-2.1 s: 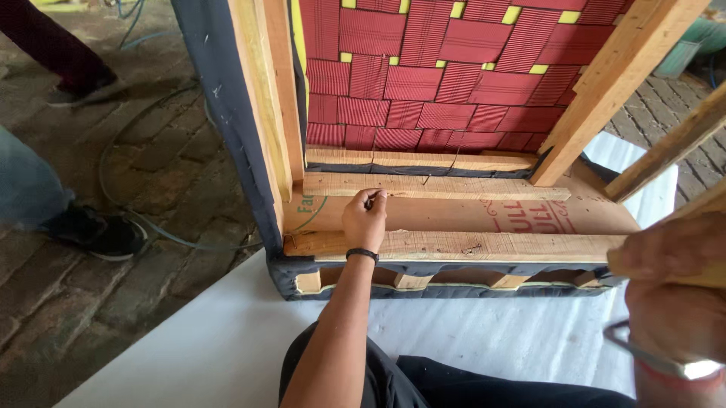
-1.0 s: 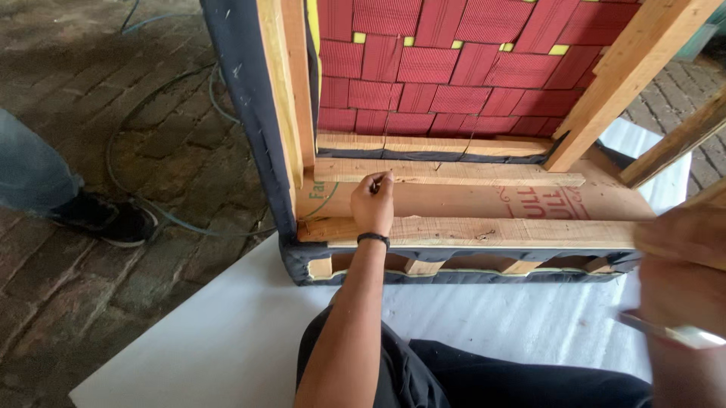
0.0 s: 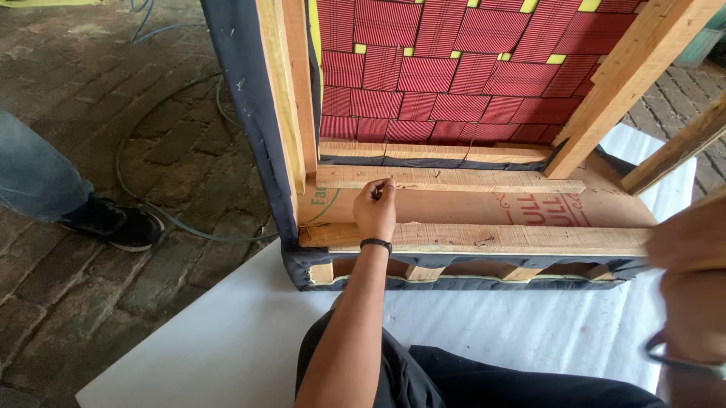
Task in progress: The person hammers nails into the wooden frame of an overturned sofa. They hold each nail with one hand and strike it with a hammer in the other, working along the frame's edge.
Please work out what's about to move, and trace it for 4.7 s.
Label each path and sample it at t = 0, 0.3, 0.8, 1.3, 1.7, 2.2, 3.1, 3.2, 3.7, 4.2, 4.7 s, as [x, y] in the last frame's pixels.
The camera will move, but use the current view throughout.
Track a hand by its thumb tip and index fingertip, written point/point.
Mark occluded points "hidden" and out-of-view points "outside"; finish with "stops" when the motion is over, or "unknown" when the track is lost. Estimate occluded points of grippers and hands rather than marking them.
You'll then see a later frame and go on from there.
wooden-handled hammer: [540, 214] [491, 201] [478, 212] [535, 176] outside [698, 202] [477, 262] [477, 262] [513, 265] [593, 267] [567, 267]
bunch of nails: [378, 192] [372, 195] [378, 216] [382, 210] [378, 206] [378, 206] [389, 233] [391, 236] [394, 239] [393, 242] [450, 159]
steel nail: hidden hidden hidden hidden hidden hidden hidden hidden [426, 214] [432, 217] [471, 169]
left hand: [391, 182]/[389, 184] [387, 182]/[385, 184] [368, 184]/[374, 189] [376, 182]/[381, 184] [372, 188]/[379, 191] [372, 186]/[382, 189] [390, 185]/[389, 191] [399, 187]/[393, 195] [407, 197]/[408, 197] [413, 204]/[413, 205] [469, 159]/[466, 157]
right hand: outside/[652, 240] [503, 244]/[488, 270] [495, 242]/[487, 271] [519, 218]/[507, 245] outside/[687, 220] [698, 237]/[627, 237] [493, 310]/[489, 331] [489, 312]/[486, 331] [509, 315]/[505, 326] [571, 328]/[563, 341] [542, 335]/[545, 328]

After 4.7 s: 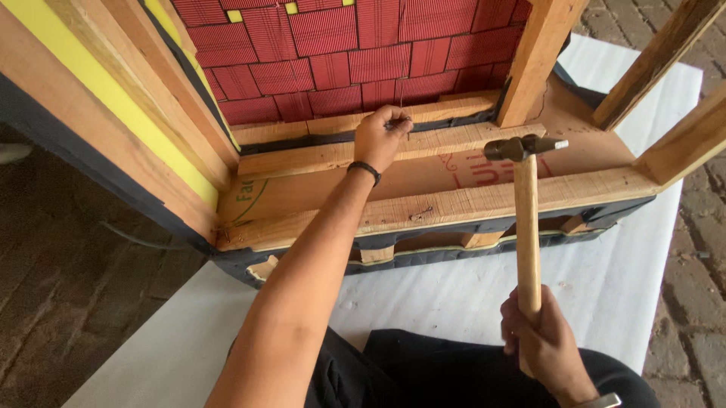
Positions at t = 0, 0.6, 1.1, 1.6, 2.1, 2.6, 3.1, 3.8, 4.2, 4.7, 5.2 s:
wooden-handled hammer: [528, 227] [495, 176] [489, 137] [468, 187] [460, 182] [471, 171] [474, 167] [503, 129] [470, 182] [483, 182] [517, 139]
bunch of nails: [391, 125] hidden hidden hidden [346, 170] [352, 165] [347, 166] [347, 166] [349, 170] [352, 169] [345, 167]
left hand: [411, 121]/[409, 119] [424, 128]/[424, 123] [425, 130]/[425, 126] [420, 126]/[423, 121] [358, 157]/[367, 155] [361, 155]/[369, 152] [358, 158]/[366, 157] [358, 158]/[365, 157] [360, 158]/[366, 155] [361, 160]/[368, 157] [358, 162]/[362, 160]
right hand: [504, 306]/[509, 296] [511, 235]/[493, 247] [493, 198]/[484, 221] [495, 224]/[491, 252] [483, 221]/[477, 245] [506, 195]/[495, 223] [502, 203]/[501, 233] [547, 206]/[522, 231] [502, 215]/[498, 244] [499, 208]/[494, 238] [542, 180]/[526, 203]

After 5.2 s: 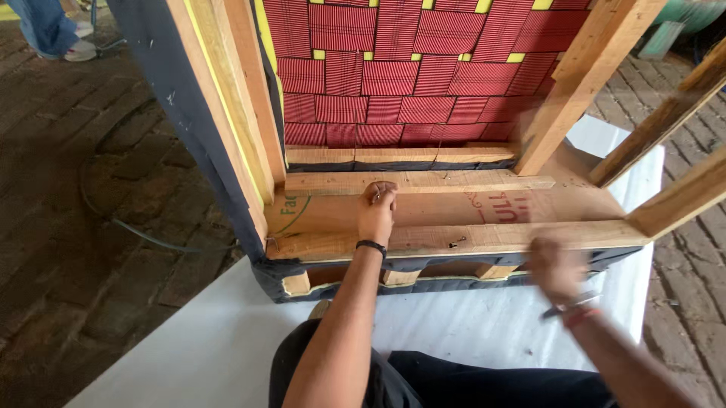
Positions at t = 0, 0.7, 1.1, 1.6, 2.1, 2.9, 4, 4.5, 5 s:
wooden-handled hammer: [542, 187] [508, 207] [535, 183] [684, 223] [698, 235] [532, 251] [572, 243] [537, 250] [542, 209]
bunch of nails: [379, 194] [385, 205] [387, 206] [385, 208] [386, 209] hidden hidden hidden hidden
steel nail: hidden hidden hidden hidden hidden hidden [530, 298] [487, 173] [489, 172]
left hand: [392, 191]/[396, 190] [380, 189]/[387, 194] [379, 195]/[386, 198] [381, 195]/[385, 198] [384, 197]/[387, 199] [503, 266]/[497, 286] [523, 301]/[522, 295] [482, 169]/[481, 168] [488, 171]/[486, 170]
right hand: [564, 223]/[546, 242] [536, 247]/[522, 273] [560, 228]/[543, 246] [611, 227]/[576, 236] [602, 232]/[593, 233] [503, 312]/[504, 312] [530, 309]/[533, 301] [537, 301]/[523, 303] [551, 256]/[535, 267]

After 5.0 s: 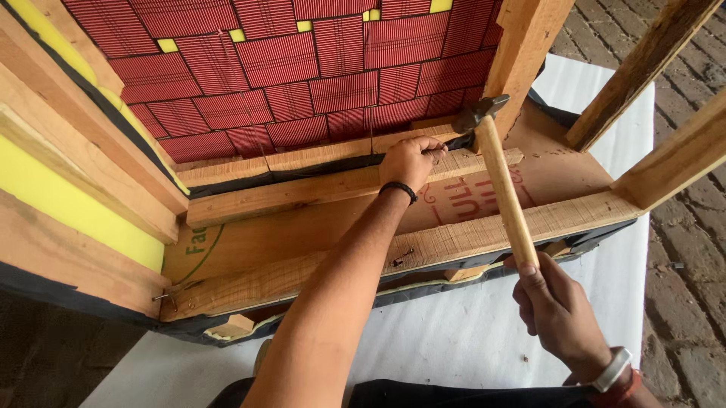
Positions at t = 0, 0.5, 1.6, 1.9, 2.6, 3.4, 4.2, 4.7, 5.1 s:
wooden-handled hammer: [507, 195] [495, 185] outside [507, 196] [557, 190] hidden [518, 226] [495, 219] outside
steel nail: [444, 153] [446, 155] [433, 166] stops
left hand: [445, 151]/[442, 149] [445, 152]/[442, 150] [376, 196]/[382, 197] stops
right hand: [522, 254]/[507, 266] [521, 239]/[509, 268] outside/[656, 260] [524, 225]/[513, 266] [587, 256]/[561, 289] outside/[668, 240] [540, 259]/[517, 294] [517, 249]/[511, 285] outside/[651, 241]

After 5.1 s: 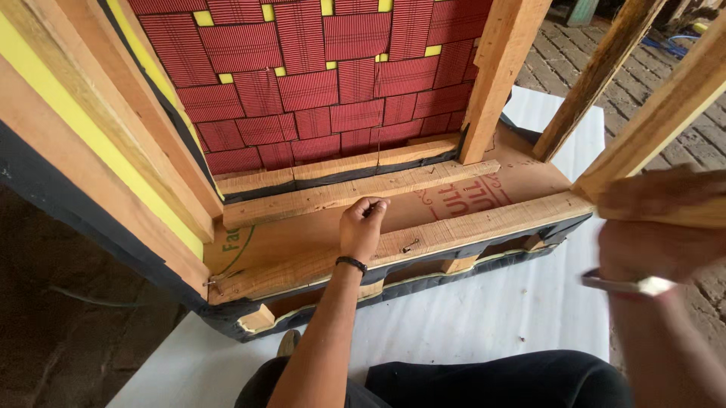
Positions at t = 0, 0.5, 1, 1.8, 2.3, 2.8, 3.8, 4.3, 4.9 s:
wooden-handled hammer: [686, 210] [702, 235] [676, 213] [468, 204] [519, 239] [518, 241] [495, 235] [477, 239] [479, 242]
bunch of nails: [369, 212] [370, 211] [372, 211] [367, 212] [391, 241] [390, 244] [396, 267] [394, 258] hidden
left hand: [384, 204]/[387, 203] [384, 204]/[387, 204] [386, 204]/[389, 204] [384, 204]/[389, 204] [383, 223]/[379, 216] [388, 212]/[392, 217] [421, 225]/[420, 228] [403, 224]/[414, 225] [441, 330]/[425, 323]
right hand: [652, 204]/[594, 216] [678, 223]/[607, 229] [658, 241]/[595, 242] [516, 211]/[508, 240] [508, 276]/[512, 294] [507, 281]/[514, 294] [487, 295]/[492, 291] stops

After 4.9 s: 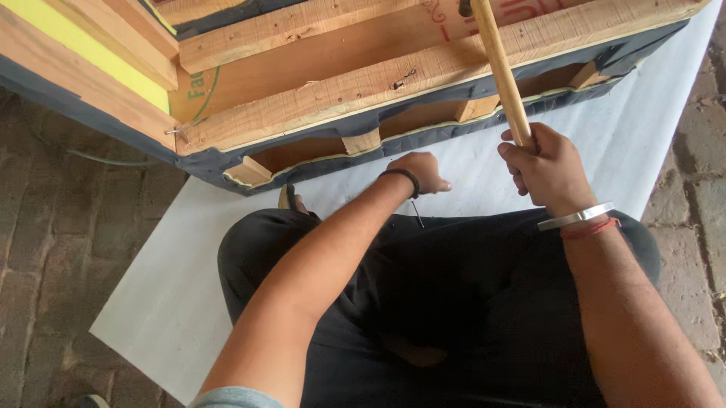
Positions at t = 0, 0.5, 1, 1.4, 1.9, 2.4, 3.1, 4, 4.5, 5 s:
wooden-handled hammer: [503, 74] [503, 73] [573, 44] [557, 52] outside outside outside [597, 13] outside outside
bunch of nails: hidden hidden outside hidden hidden hidden outside [393, 34] stops
left hand: [448, 187]/[433, 179] [431, 191]/[429, 188] outside outside outside outside outside [414, 29]/[411, 29] stops
right hand: [503, 148]/[506, 141] [504, 146]/[504, 140] [525, 136]/[531, 137] [559, 120]/[532, 136] [582, 64]/[557, 92] [598, 46]/[568, 82] [686, 37]/[624, 67] [612, 72]/[583, 111] [605, 34]/[585, 82] [608, 51]/[585, 95]

